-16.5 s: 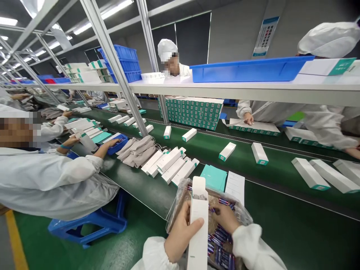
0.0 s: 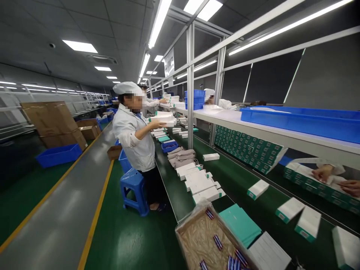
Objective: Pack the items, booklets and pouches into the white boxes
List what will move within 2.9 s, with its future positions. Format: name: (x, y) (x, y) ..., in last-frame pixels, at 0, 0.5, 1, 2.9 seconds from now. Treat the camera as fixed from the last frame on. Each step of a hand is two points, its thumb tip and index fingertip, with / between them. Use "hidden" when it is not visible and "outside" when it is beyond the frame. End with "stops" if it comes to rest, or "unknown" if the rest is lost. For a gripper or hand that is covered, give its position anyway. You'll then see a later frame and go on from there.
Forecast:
left hand: (246, 254)/(247, 244) (170, 216)/(178, 217) (152, 248)/(155, 246) (187, 162)/(188, 162)

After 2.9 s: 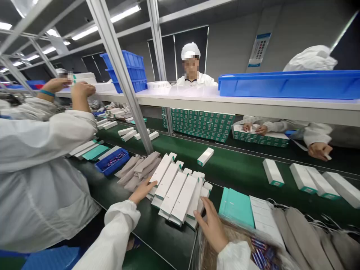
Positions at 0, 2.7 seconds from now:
teal booklet: (239, 206) (227, 192)
left hand: (157, 180)/(158, 177) (226, 199)/(224, 191)
right hand: (198, 209)/(202, 197) (267, 216)/(258, 201)

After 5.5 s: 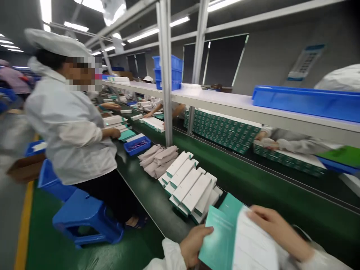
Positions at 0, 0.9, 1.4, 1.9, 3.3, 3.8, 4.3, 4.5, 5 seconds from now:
teal booklet: (218, 238) (245, 261) (239, 234) (274, 249) hidden hidden outside (308, 246) (314, 248)
white paper leaflet: hidden (228, 255) (223, 234) (256, 259) hidden hidden outside (272, 257) (290, 267)
grey drawstring pouch: hidden outside outside outside hidden hidden outside (337, 263) (337, 257)
white carton box: hidden hidden hidden hidden hidden (199, 186) (217, 197) (231, 242) outside
left hand: (213, 225)/(217, 230) (225, 250)/(230, 250) (221, 241)/(227, 233) (257, 257)/(274, 260) (234, 233)/(233, 211) (204, 191)/(196, 184) (220, 208)/(213, 191) (251, 243)/(236, 212) outside/(264, 253)

